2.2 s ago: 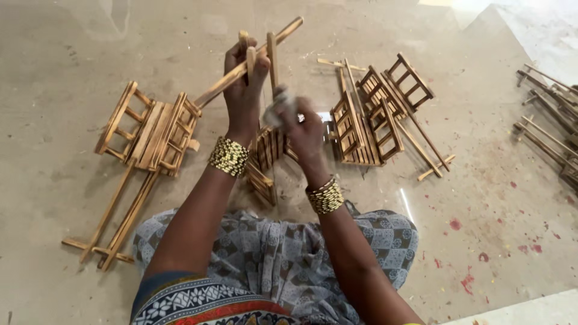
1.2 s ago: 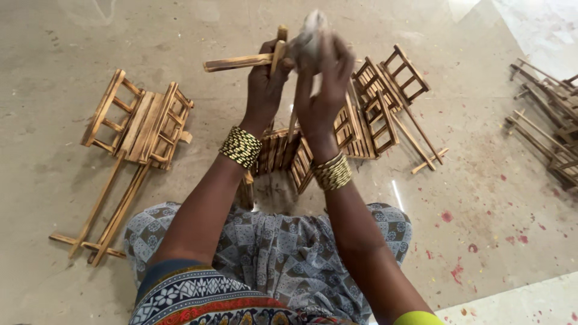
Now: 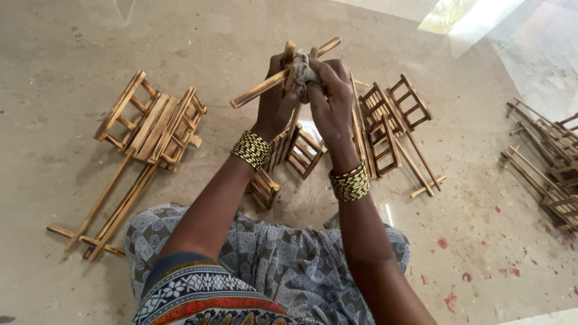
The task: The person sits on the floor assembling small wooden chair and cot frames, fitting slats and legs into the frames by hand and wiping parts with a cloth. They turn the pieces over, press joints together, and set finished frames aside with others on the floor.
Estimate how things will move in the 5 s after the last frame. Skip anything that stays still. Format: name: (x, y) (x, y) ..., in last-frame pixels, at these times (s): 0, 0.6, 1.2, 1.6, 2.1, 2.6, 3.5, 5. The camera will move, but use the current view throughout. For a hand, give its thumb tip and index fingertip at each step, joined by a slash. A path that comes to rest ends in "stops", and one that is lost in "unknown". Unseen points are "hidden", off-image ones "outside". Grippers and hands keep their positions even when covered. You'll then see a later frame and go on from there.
small wooden cart frame with long shafts: (289, 131) (289, 138) (315, 159) (284, 133) (287, 129) (296, 117) (261, 122) (266, 115)
grey-white wiping cloth: (303, 72) (207, 105) (338, 97) (290, 145) (322, 130) (323, 121) (319, 127) hidden
left hand: (297, 82)/(292, 55) (308, 99)/(298, 63) (338, 82)/(325, 66) (309, 70)/(293, 60) (304, 63)/(278, 42) (308, 104)/(285, 86) (261, 79)/(221, 66) (271, 85)/(241, 75)
right hand: (311, 78)/(308, 56) (225, 131)/(208, 104) (343, 102)/(345, 81) (293, 150)/(292, 141) (331, 132)/(326, 121) (315, 127)/(315, 119) (310, 139)/(310, 127) (281, 134)/(276, 117)

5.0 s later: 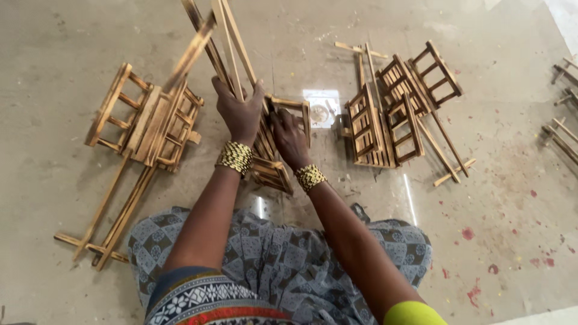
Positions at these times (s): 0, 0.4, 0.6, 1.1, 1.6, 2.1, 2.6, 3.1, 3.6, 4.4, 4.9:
small wooden cart frame with long shafts: (257, 113) (260, 114) (263, 118) (257, 123) (258, 126) (261, 126) (267, 122) (270, 125) (266, 124) (259, 124) (263, 129)
grey-white wiping cloth: hidden hidden hidden (307, 142) (318, 145) (278, 123) (273, 156) (274, 147) (275, 137) (277, 128) (295, 157)
left hand: (261, 82)/(229, 73) (263, 80)/(233, 71) (269, 84)/(241, 77) (249, 79)/(214, 71) (251, 83)/(205, 75) (264, 87)/(225, 77) (271, 90)/(240, 80) (276, 92)/(244, 82) (274, 90)/(239, 79) (263, 88)/(230, 80) (269, 92)/(236, 84)
right hand: (275, 125)/(270, 109) (291, 140)/(285, 118) (279, 136)/(280, 115) (315, 146)/(305, 137) (315, 139)/(316, 135) (275, 120)/(278, 112) (268, 157)/(270, 153) (270, 167)/(270, 164) (271, 145)/(272, 131) (275, 137)/(274, 116) (297, 155)/(291, 148)

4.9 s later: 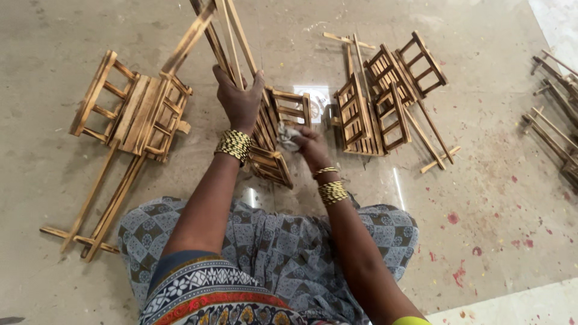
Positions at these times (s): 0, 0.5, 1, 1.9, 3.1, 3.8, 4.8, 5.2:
small wooden cart frame with long shafts: (257, 107) (263, 111) (267, 116) (258, 124) (261, 118) (262, 115) (266, 111) (273, 111)
grey-white wiping cloth: (288, 136) (292, 177) (289, 171) (286, 165) (295, 162) (302, 152) hidden hidden
left hand: (262, 70)/(230, 62) (266, 73)/(226, 60) (275, 93)/(242, 79) (254, 124)/(222, 105) (282, 115)/(232, 107) (287, 116)/(242, 109) (291, 114)/(245, 106) (297, 113)/(251, 106)
right hand: (290, 134)/(284, 128) (284, 183)/(291, 163) (281, 175)/(290, 156) (287, 173)/(292, 153) (291, 165)/(292, 156) (296, 162)/(297, 151) (296, 167)/(284, 153) (287, 171)/(285, 157)

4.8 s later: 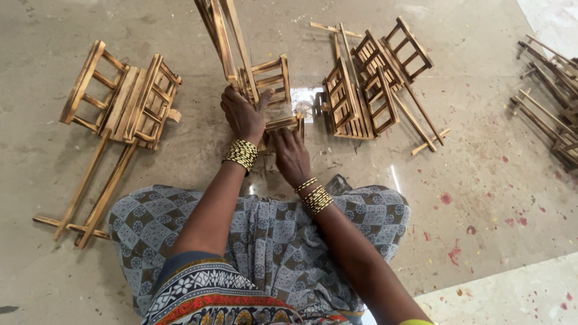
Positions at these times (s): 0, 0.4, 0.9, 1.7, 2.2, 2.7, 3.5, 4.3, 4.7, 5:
grey-white wiping cloth: hidden hidden hidden hidden (300, 135) (303, 121) (286, 149) (287, 137) (287, 130) (284, 127)
right hand: (285, 144)/(272, 130) (275, 146)/(272, 132) (290, 150)/(288, 133) (279, 155)/(273, 141) (303, 132)/(308, 120) (299, 121)/(308, 110) (283, 142)/(288, 143) (280, 138)/(283, 129) (289, 135)/(290, 125) (280, 133)/(281, 123)

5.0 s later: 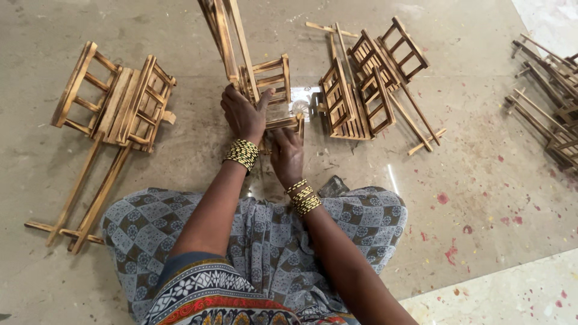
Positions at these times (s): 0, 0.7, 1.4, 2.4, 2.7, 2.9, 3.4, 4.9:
small wooden cart frame with long shafts: (253, 83) (253, 87) (251, 77) (255, 83) (255, 79) (253, 84) (241, 88) (236, 88)
grey-white wiping cloth: (279, 132) (271, 125) (259, 88) (255, 116) (260, 88) (254, 109) (247, 114) (254, 99)
left hand: (274, 89)/(231, 82) (273, 88)/(235, 79) (258, 47)/(229, 22) (251, 38)/(228, 27) (256, 37)/(231, 30) (258, 40)/(216, 23) (236, 9)/(229, 17) (236, 15)/(225, 21)
right hand: (275, 137)/(275, 127) (269, 136)/(266, 128) (265, 92)/(265, 69) (260, 107)/(263, 99) (255, 94)/(262, 76) (255, 106)/(262, 98) (256, 115)/(260, 100) (258, 104)/(260, 82)

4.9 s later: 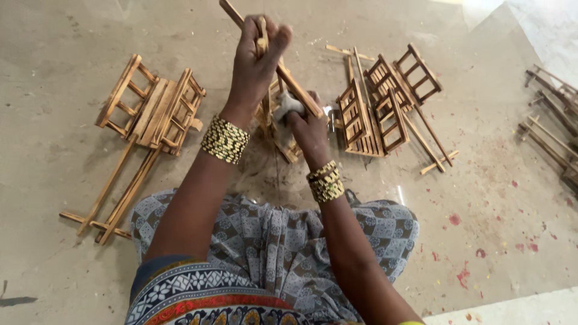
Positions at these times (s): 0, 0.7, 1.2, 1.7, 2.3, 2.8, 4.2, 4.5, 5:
small wooden cart frame with long shafts: (277, 92) (300, 96) (291, 105) (293, 111) (298, 109) (303, 99) (296, 105) (297, 108) (300, 108)
grey-white wiping cloth: (288, 106) (285, 125) (314, 73) (307, 101) (322, 133) (257, 184) (327, 89) (308, 60) (318, 53)
left hand: (285, 31)/(273, 36) (309, 36)/(279, 18) (291, 43)/(272, 21) (295, 60)/(284, 33) (303, 69)/(301, 33) (305, 54)/(287, 54) (302, 58)/(295, 20) (301, 57)/(296, 14) (303, 58)/(302, 25)
right hand: (291, 110)/(294, 91) (297, 114)/(300, 84) (318, 75)/(322, 51) (298, 100)/(305, 90) (302, 92)/(306, 86) (284, 144)/(281, 145) (328, 77)/(329, 70) (310, 74)/(313, 53) (324, 55)/(328, 45)

